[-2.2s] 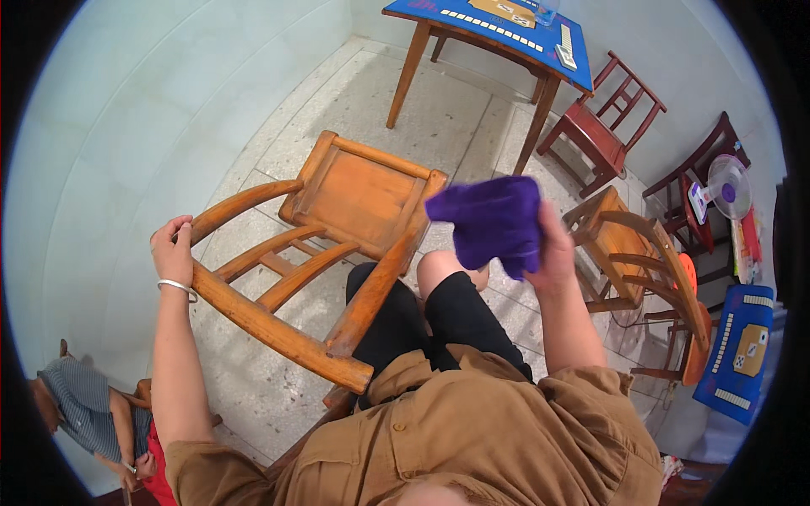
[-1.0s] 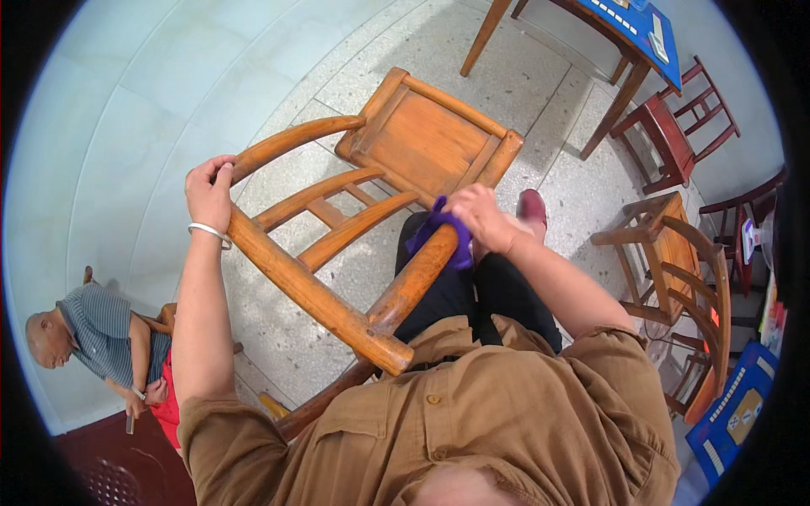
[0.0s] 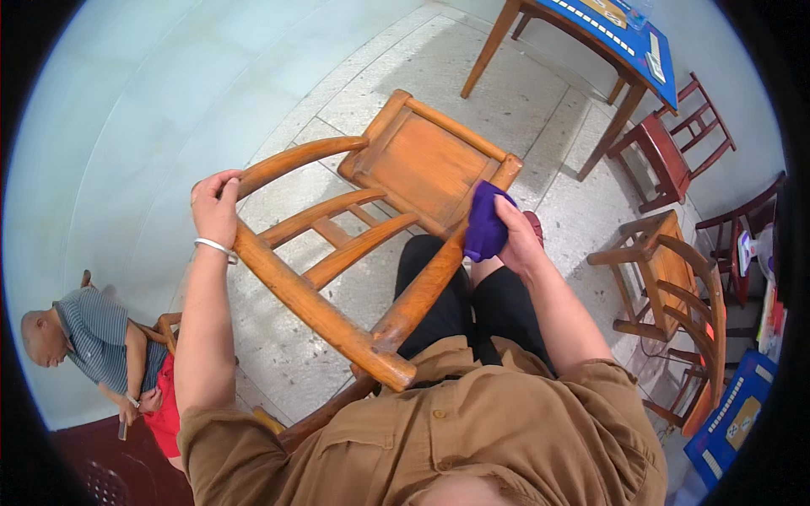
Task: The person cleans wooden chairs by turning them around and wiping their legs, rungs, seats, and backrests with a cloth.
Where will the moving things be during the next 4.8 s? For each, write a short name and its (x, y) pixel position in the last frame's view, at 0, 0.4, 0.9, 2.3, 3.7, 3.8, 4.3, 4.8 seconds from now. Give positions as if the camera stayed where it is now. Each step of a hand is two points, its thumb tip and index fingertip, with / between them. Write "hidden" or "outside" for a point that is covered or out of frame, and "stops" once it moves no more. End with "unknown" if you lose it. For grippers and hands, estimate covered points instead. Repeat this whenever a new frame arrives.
purple cloth: (487, 221) (326, 215) (411, 222) (492, 197) (458, 185) (479, 162) (427, 198) (387, 183)
left hand: (232, 182)/(237, 177) (240, 174)/(242, 168) (237, 181)/(240, 177) (228, 195)/(232, 191) (227, 195)/(232, 191) (221, 197)/(227, 193) (226, 199)/(231, 194) (233, 193)/(237, 187)
right hand: (498, 198)/(480, 198) (327, 224)/(322, 212) (397, 197)/(391, 195) (493, 177)/(489, 171) (471, 200)/(461, 198) (482, 176)/(477, 174) (408, 179)/(411, 176) (399, 196)/(387, 191)

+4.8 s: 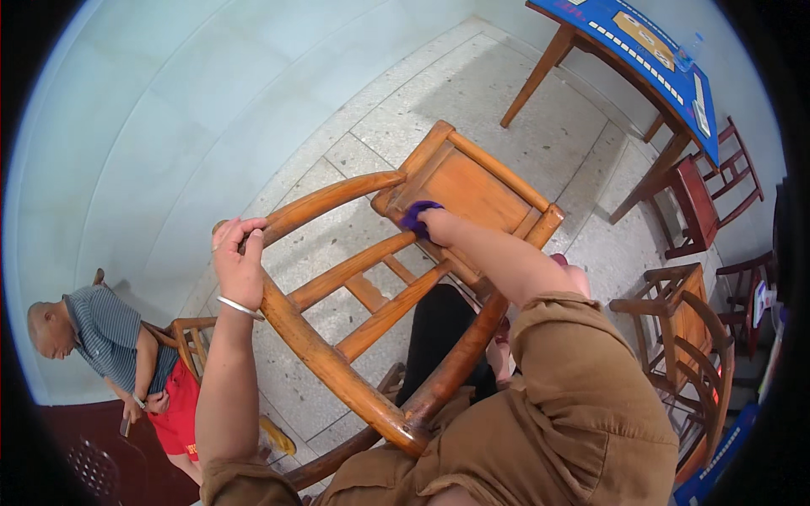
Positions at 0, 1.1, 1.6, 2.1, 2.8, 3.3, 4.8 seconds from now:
orange-brown wooden chair: (428, 249) (446, 242) (433, 299) (465, 287) (467, 275) (434, 293) (488, 246)
purple cloth: (419, 218) (477, 372) (557, 310) (631, 205) (500, 250) (489, 259) (416, 300)
left hand: (257, 233)/(262, 225) (301, 141)/(307, 139) (317, 215)/(319, 228) (345, 314)/(340, 276) (326, 320)/(310, 262) (314, 310)/(323, 261) (319, 319)/(329, 267)
right hand: (430, 233)/(418, 226) (484, 393)/(467, 403) (574, 318)/(574, 316) (646, 200)/(649, 183) (515, 273)/(514, 260) (469, 291)/(452, 280) (405, 342)/(395, 322)

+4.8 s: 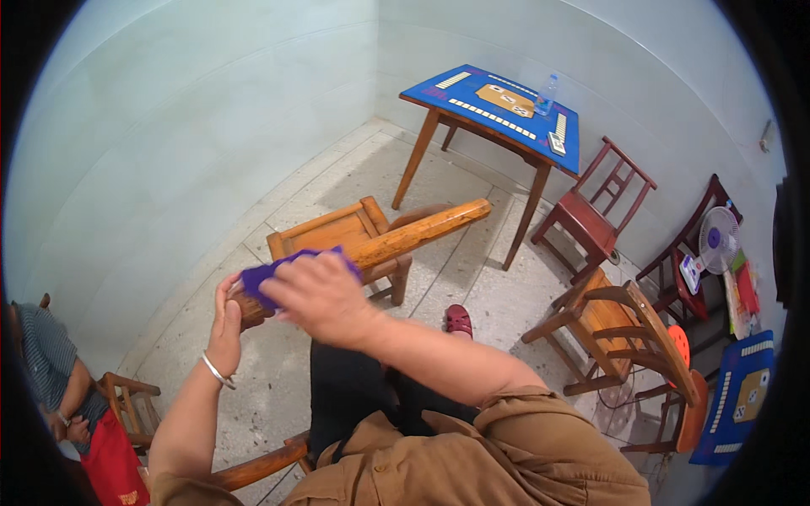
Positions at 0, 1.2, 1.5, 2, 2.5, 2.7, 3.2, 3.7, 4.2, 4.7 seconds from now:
orange-brown wooden chair: (347, 253) (330, 279) (319, 282) (319, 287) (319, 288) (321, 285) (307, 291) (321, 289) (309, 293) (298, 293)
purple cloth: (289, 272) (442, 207) (445, 212) (347, 258) (454, 245) (391, 268) (361, 242) (383, 323) (351, 252) (365, 309)
left hand: (226, 298)/(238, 274) (230, 302)/(240, 276) (237, 302)/(247, 276) (238, 302)/(248, 275) (239, 299)/(249, 273) (237, 296)/(245, 270) (245, 301)/(250, 271) stops
right hand: (286, 313)/(274, 283) (441, 230)/(439, 209) (431, 232)/(430, 216) (343, 281)/(331, 267) (462, 229)/(472, 218) (393, 267)/(404, 255) (361, 267)/(357, 247) (386, 307)/(387, 297) (360, 283)/(354, 265) (366, 297)/(367, 290)

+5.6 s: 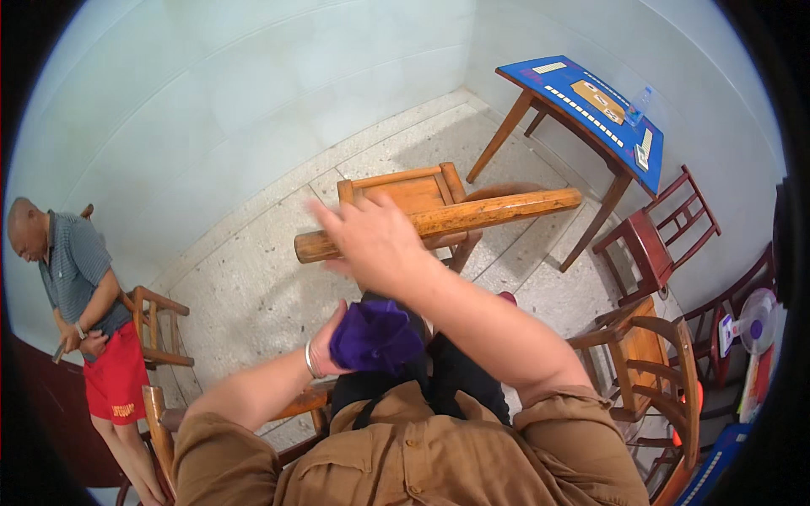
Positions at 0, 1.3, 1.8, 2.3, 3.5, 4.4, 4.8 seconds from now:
orange-brown wooden chair: (415, 225) (469, 217) (482, 202) (506, 215) (521, 254) (527, 280) (522, 271)
purple cloth: (376, 336) (373, 244) (378, 240) (401, 234) (446, 239) (435, 322) (479, 323)
left hand: (355, 296)/(399, 307) (371, 242)/(372, 234) (384, 243)/(376, 215) (404, 244)/(404, 215) (445, 242)/(445, 229) (448, 311)/(441, 299) (415, 286)/(416, 281)
right hand: (319, 247)/(310, 208) (583, 163)/(599, 150) (600, 147)/(611, 146) (648, 226)/(651, 229) (633, 306)/(628, 312) (446, 333)/(452, 314) (485, 323)/(496, 301)

